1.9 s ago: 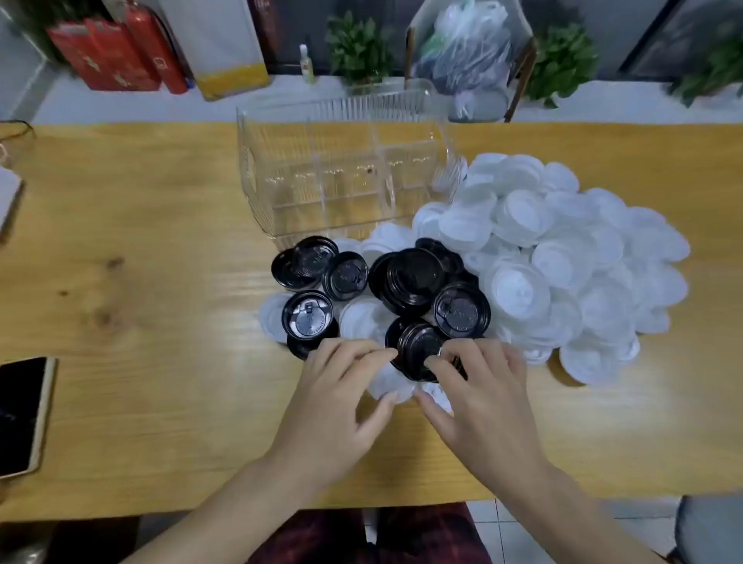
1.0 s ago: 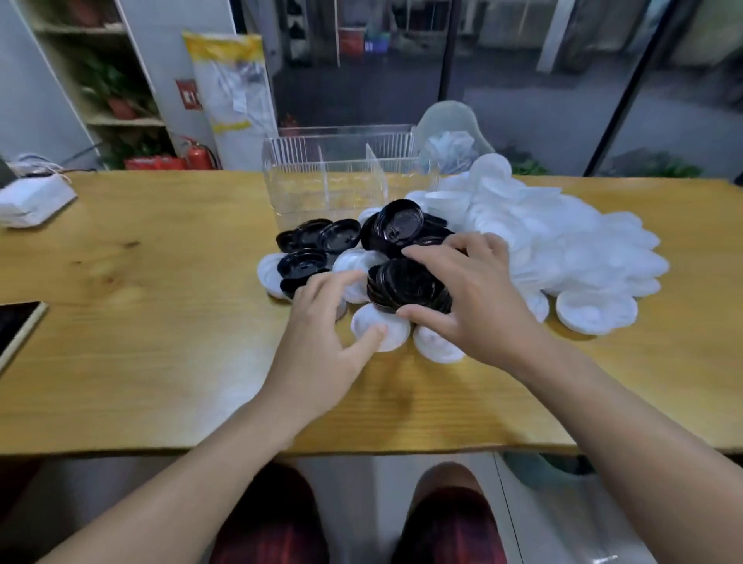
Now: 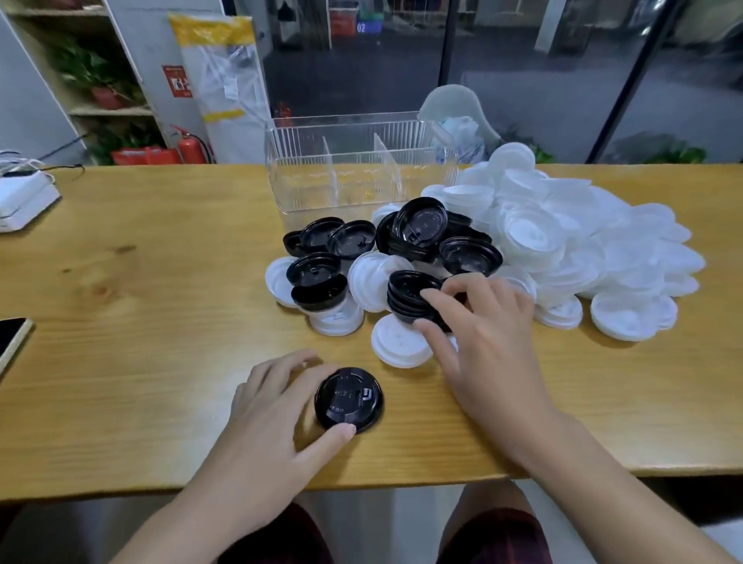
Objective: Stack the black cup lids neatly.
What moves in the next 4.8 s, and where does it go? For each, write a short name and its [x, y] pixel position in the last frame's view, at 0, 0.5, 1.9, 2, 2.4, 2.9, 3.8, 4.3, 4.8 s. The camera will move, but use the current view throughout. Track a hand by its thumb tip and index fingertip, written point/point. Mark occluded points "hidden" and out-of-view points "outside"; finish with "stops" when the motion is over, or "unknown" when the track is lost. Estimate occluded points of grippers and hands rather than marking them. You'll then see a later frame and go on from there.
black cup lid: [414, 290] [394, 307] [343, 405] [337, 410] [336, 408] [337, 407] [337, 407] [337, 407] hidden
black cup lid: hidden hidden [411, 310] [411, 310] [411, 310] [405, 309] [360, 329] [305, 378] [335, 402]
left hand: [355, 426]/[347, 368] [370, 362]/[361, 287] [344, 436]/[352, 362] [337, 441]/[350, 367] [338, 440]/[352, 369] [338, 427]/[344, 359] [356, 339]/[358, 297] [314, 399]/[313, 347] [351, 420]/[353, 369]
right hand: [428, 317]/[433, 296] [426, 312]/[425, 310] [384, 419]/[377, 391] [382, 420]/[374, 391] [395, 403]/[392, 389] [412, 336]/[412, 337] [390, 365]/[385, 356] [413, 356]/[416, 323] [418, 355]/[416, 335]

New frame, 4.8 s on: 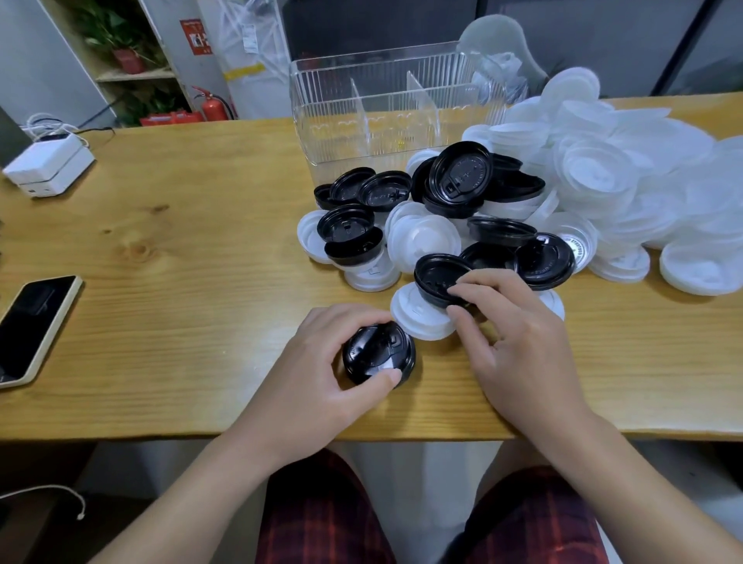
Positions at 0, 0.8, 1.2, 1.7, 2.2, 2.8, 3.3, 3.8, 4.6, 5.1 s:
black cup lid: [378, 352] [351, 361] [351, 363] [328, 369] [328, 369] [328, 369] hidden hidden hidden hidden
black cup lid: [443, 278] [446, 280] [443, 280] [444, 271] [409, 276] [299, 330] [313, 371] [330, 361] [330, 361] hidden
black cup lid: hidden hidden [438, 295] [420, 297] [420, 297] [395, 317] [417, 293] [431, 274] [343, 302] [343, 339]
left hand: [392, 373]/[394, 322] [363, 379]/[369, 329] [361, 380]/[370, 328] [366, 354]/[362, 303] [429, 336]/[391, 247] [319, 352]/[301, 288] [336, 392]/[332, 332] [337, 375]/[339, 313] [352, 337]/[334, 273] [355, 362]/[343, 307]
right hand: [462, 309]/[460, 287] [462, 308]/[456, 299] [478, 301]/[470, 302] [465, 305]/[463, 305] [446, 303]/[451, 310] [409, 347]/[407, 341] [432, 323]/[435, 314] [464, 300]/[451, 300] [408, 313]/[400, 301] [410, 339]/[407, 331]

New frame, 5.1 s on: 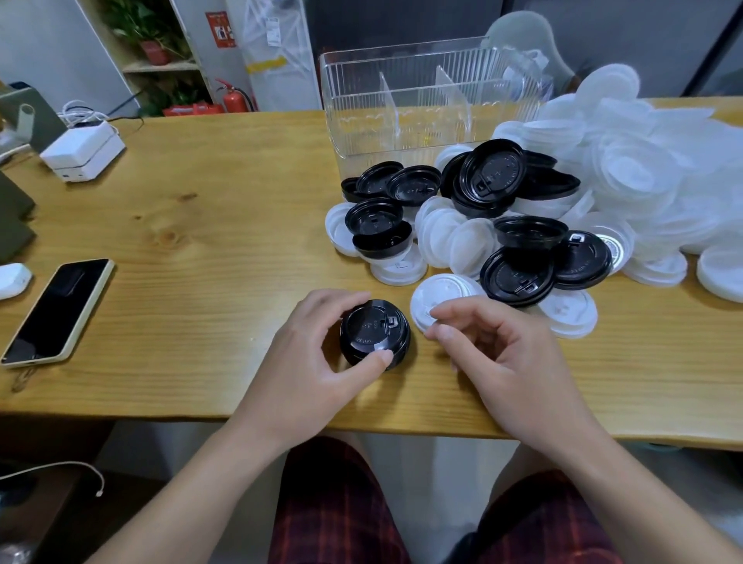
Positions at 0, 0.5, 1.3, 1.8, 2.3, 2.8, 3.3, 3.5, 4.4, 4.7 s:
black cup lid: [375, 330] [366, 317] [357, 300] [357, 300] hidden hidden hidden hidden hidden hidden
black cup lid: [383, 241] [383, 241] [387, 236] [367, 253] [352, 263] [358, 284] [333, 301] [327, 299] [310, 294] [310, 294]
black cup lid: [374, 215] [374, 215] [374, 215] [374, 215] [374, 215] [374, 215] [374, 215] [374, 215] [357, 225] [360, 247]
left hand: [384, 354]/[374, 299] [375, 335]/[367, 284] [375, 320]/[362, 267] [366, 305]/[339, 225] [368, 297]/[333, 241] [371, 344]/[336, 242] [354, 354]/[324, 244] [353, 353]/[335, 265] [360, 329]/[337, 261] [332, 302]/[309, 238]
right hand: [441, 334]/[439, 326] [433, 333]/[428, 326] [406, 247]/[406, 249] [409, 234]/[387, 228] [339, 301]/[357, 235] [363, 313]/[367, 266] [349, 329]/[347, 277] [347, 326]/[338, 275] [381, 242]/[377, 241] [398, 224]/[381, 222]

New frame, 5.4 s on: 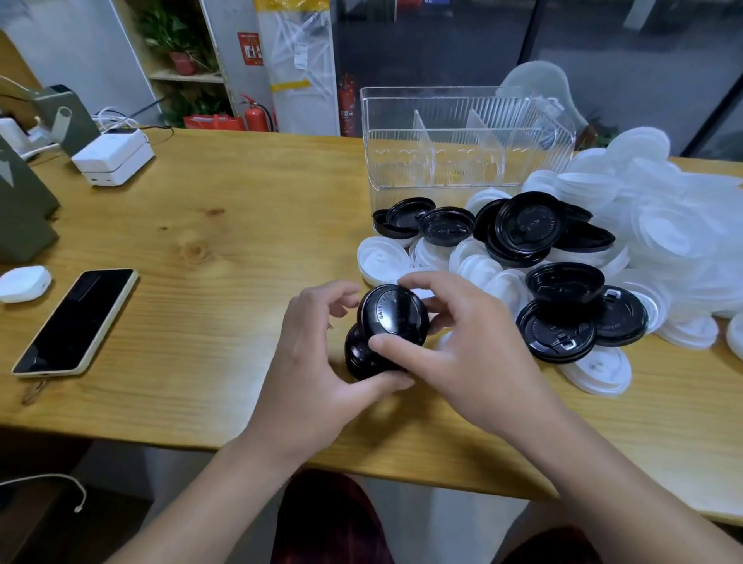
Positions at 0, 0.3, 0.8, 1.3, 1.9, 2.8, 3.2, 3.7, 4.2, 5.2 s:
black cup lid: [392, 316] [384, 335] [377, 344] [379, 347] [370, 350] [370, 350] [370, 350] [370, 350] [370, 350] hidden
black cup lid: [447, 224] [447, 224] [447, 224] [447, 224] [443, 224] [410, 296] [398, 339] [414, 344] [396, 336] [380, 343]
left hand: [407, 384]/[360, 295] [401, 393]/[361, 280] [385, 396]/[359, 287] [388, 398]/[365, 289] [390, 380]/[380, 307] [390, 377]/[373, 305] [390, 378]/[380, 312] [391, 376]/[390, 317] [388, 383]/[369, 303] [381, 251]/[389, 242]
right hand: [377, 344]/[398, 287] [381, 359]/[387, 276] [378, 362]/[373, 297] [381, 366]/[367, 301] [457, 269]/[452, 253] [441, 265]/[439, 291] [396, 278]/[401, 307] [399, 388]/[401, 290] [397, 372]/[409, 294] [418, 350]/[418, 304]

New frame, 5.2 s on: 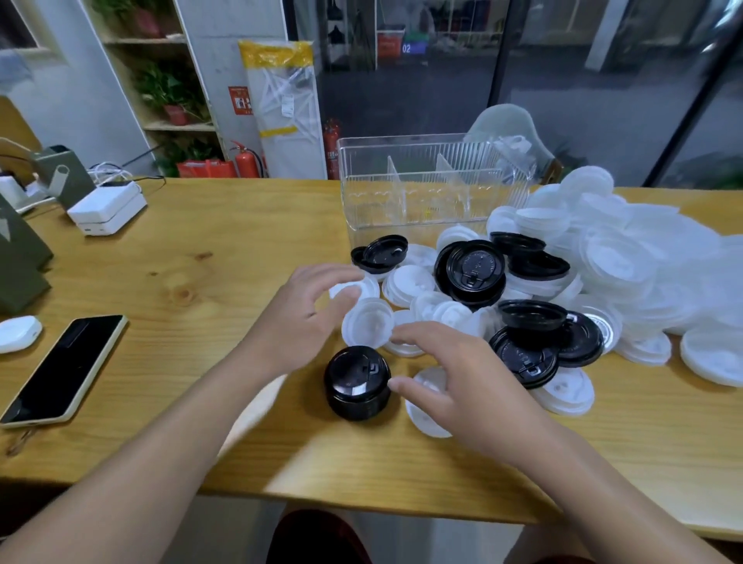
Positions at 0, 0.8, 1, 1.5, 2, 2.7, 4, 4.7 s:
black cup lid: [387, 250] [398, 277] [393, 301] [390, 332] [357, 365] [358, 372] stops
black cup lid: [367, 261] [367, 261] [367, 261] [367, 261] [367, 261] [367, 261] [376, 265] [389, 333]
left hand: [355, 288]/[363, 278] [385, 290]/[383, 288] [378, 296]/[366, 284] [357, 342]/[353, 307] [364, 416]/[345, 309] [352, 288]/[358, 268] [368, 264]/[358, 259] [356, 378]/[344, 320]
right hand: [390, 379]/[390, 336] [419, 361]/[417, 327] [421, 349]/[427, 287] [385, 371]/[405, 301] [357, 390]/[360, 342] [377, 396]/[379, 342] [401, 359]/[423, 292] [386, 359]/[402, 311]

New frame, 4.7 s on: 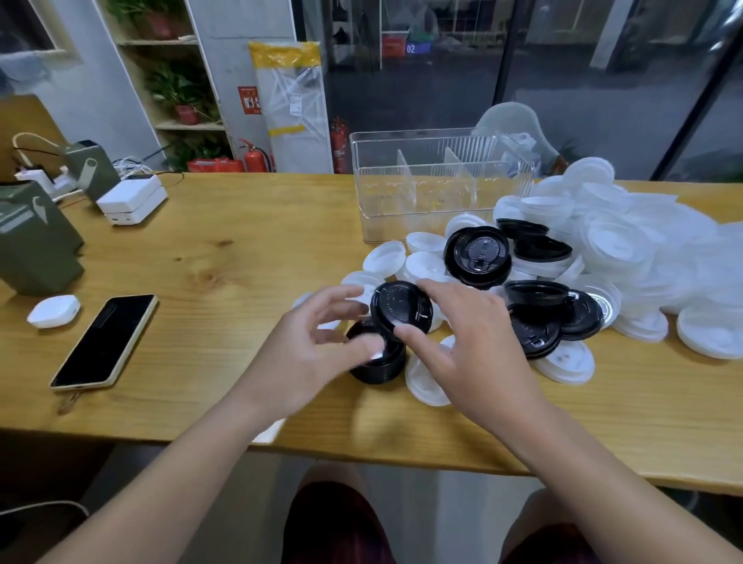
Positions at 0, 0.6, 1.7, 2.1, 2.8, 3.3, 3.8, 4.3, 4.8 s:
black cup lid: [402, 309] [371, 341] [380, 382] [457, 392] [490, 384] [490, 385] [478, 403] hidden hidden
black cup lid: [534, 334] [534, 334] [534, 334] [536, 337] [524, 341] [547, 346] [514, 380] [494, 383] [489, 385]
left hand: [376, 342]/[363, 293] [384, 381]/[347, 296] [394, 423]/[384, 368] [478, 436]/[459, 369] [514, 426]/[479, 349] [509, 428]/[483, 354] [510, 430]/[493, 357] [504, 439]/[475, 345] [506, 443]/[478, 341]
right hand: [402, 325]/[416, 284] [373, 356]/[380, 325] [428, 370]/[443, 327] [544, 374]/[551, 340] [527, 375]/[543, 371] [588, 350]/[588, 319] [536, 370]/[515, 346] [504, 403]/[502, 347] [539, 396]/[542, 358]

